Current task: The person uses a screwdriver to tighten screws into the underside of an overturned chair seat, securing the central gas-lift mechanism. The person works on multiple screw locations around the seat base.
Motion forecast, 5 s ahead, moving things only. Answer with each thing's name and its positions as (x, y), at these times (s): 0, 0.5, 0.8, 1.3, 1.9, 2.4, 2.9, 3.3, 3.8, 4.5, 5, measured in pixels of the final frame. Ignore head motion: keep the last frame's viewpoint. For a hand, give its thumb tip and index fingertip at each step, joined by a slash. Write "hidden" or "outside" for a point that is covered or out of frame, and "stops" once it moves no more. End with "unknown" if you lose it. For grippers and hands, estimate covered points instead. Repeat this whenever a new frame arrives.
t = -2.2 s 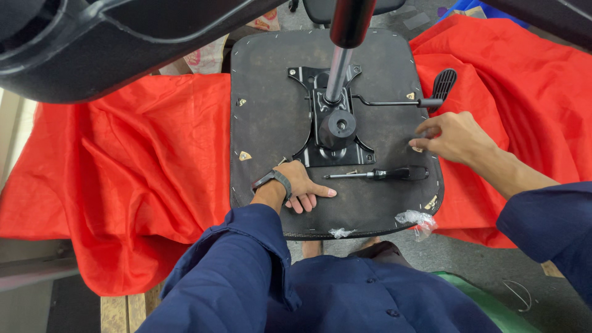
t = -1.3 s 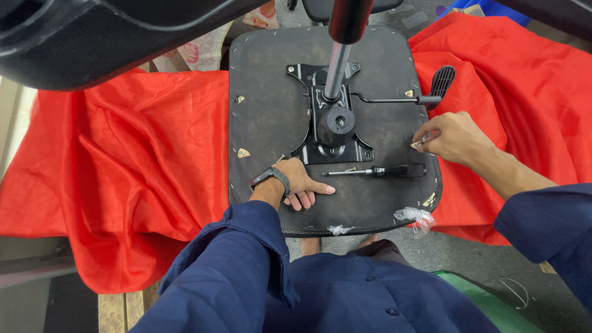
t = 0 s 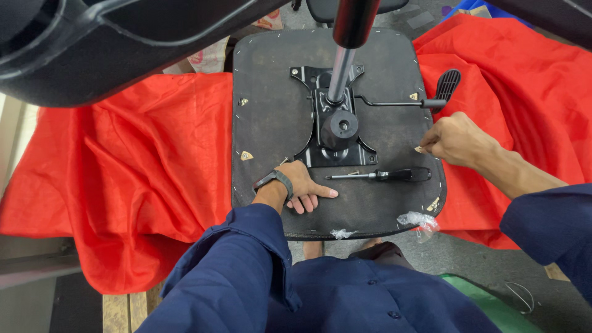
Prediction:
brass-colored screw: (423, 147) (422, 150) (420, 149) hidden hidden hidden (420, 153) (388, 146) (396, 156) (403, 158) (403, 158)
right hand: (424, 149)/(423, 144) (423, 153)/(432, 155) (420, 151)/(427, 152) (417, 153)/(422, 146) (422, 153)/(429, 152) (420, 152)/(428, 149) (425, 152)/(423, 148) (398, 143)/(399, 141) (402, 161)/(405, 155) (431, 153)/(441, 175) (441, 147)/(432, 151)

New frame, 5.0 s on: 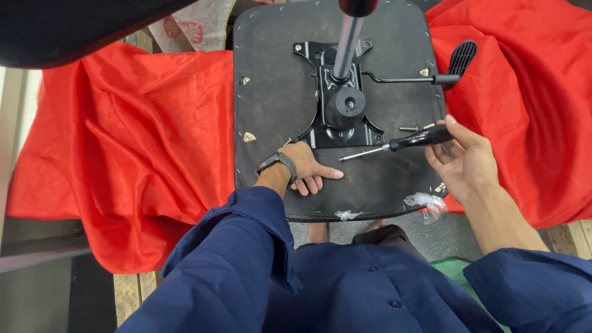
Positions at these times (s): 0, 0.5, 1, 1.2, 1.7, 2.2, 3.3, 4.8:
black-handled screwdriver: (405, 142) (385, 144) (474, 155) (507, 156) (521, 181) (528, 185) (522, 172) (512, 170)
left hand: (341, 177)/(317, 185) (341, 179)/(317, 187) (342, 176)/(316, 189) (342, 177)/(316, 189) (341, 178)/(315, 191) (339, 177)/(313, 190) (342, 179)/(314, 197) (345, 186)/(316, 200)
right hand: (451, 117)/(441, 122) (395, 131)/(406, 122) (487, 139)/(506, 131) (518, 143)/(548, 136) (523, 168)/(558, 161) (536, 176)/(566, 170) (525, 160)/(565, 140) (530, 168)/(552, 139)

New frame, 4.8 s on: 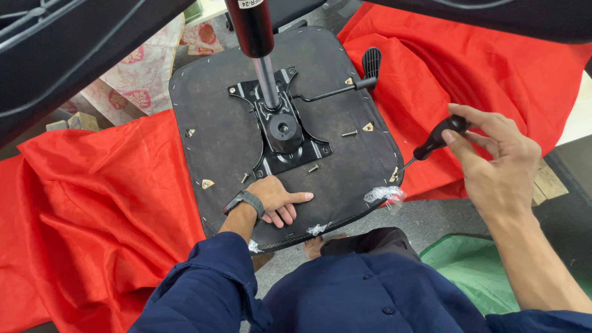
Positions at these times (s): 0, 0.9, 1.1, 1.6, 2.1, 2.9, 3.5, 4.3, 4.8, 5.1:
black-handled screwdriver: (431, 144) (425, 152) (425, 152) (420, 150) (429, 150) (443, 150) (437, 152) (440, 147) (433, 148) (430, 149)
left hand: (312, 197)/(291, 218) (307, 184)/(296, 201) (303, 182)/(293, 195) (298, 180)/(291, 193) (291, 175)/(287, 186) stops
right hand: (446, 137)/(453, 108) (420, 142)/(436, 130) (415, 143)/(439, 125) (408, 150)/(422, 126) (428, 150)/(434, 123) (440, 142)/(457, 118) (432, 148)/(447, 123) (453, 141)/(459, 119) (431, 140)/(448, 122) (430, 140)/(446, 124)

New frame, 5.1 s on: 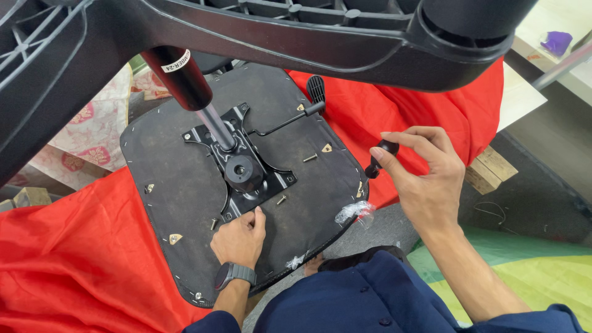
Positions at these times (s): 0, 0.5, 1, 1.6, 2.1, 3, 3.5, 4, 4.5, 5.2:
right hand: (375, 155)/(387, 137) (388, 154)/(387, 133) (382, 159)/(392, 141) (382, 163)/(391, 142) (391, 157)/(394, 137) (380, 159)/(398, 141) (376, 166)/(393, 146) (378, 169)/(395, 149) (390, 165)/(398, 138) (389, 165)/(395, 143)

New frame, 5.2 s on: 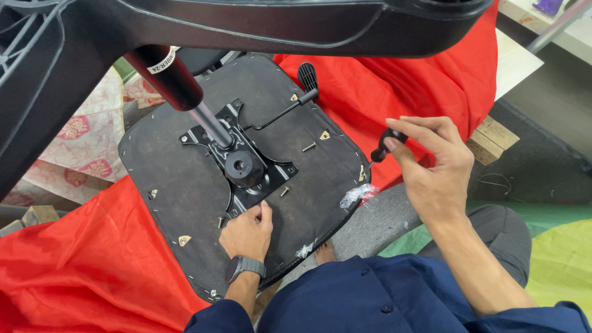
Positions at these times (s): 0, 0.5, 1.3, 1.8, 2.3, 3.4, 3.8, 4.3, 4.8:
right hand: (388, 144)/(392, 120) (391, 139)/(412, 125) (381, 147)/(395, 126) (368, 148)/(380, 127) (372, 143)/(385, 122) (376, 138)/(388, 113) (376, 139)/(390, 113) (381, 142)/(396, 115) (386, 142)/(402, 117)

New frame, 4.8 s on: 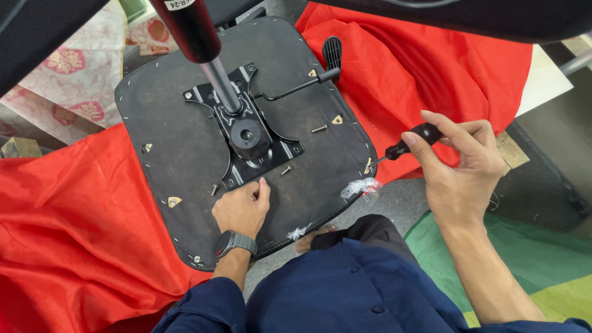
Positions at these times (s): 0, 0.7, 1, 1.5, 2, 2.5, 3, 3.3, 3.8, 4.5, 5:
black-handled screwdriver: (404, 145) (405, 143) (405, 143) (415, 141) (420, 148) (406, 170) (405, 160) (405, 160) (403, 138) (405, 134) (399, 139)
right hand: (404, 138)/(427, 115) (407, 136)/(424, 116) (408, 138)/(421, 110) (425, 122)/(439, 107) (435, 140)/(444, 135) (415, 170)/(412, 177) (423, 162)/(414, 162) (399, 147)/(406, 142) (397, 137)/(419, 97) (415, 126)/(427, 94) (408, 132)/(413, 110)

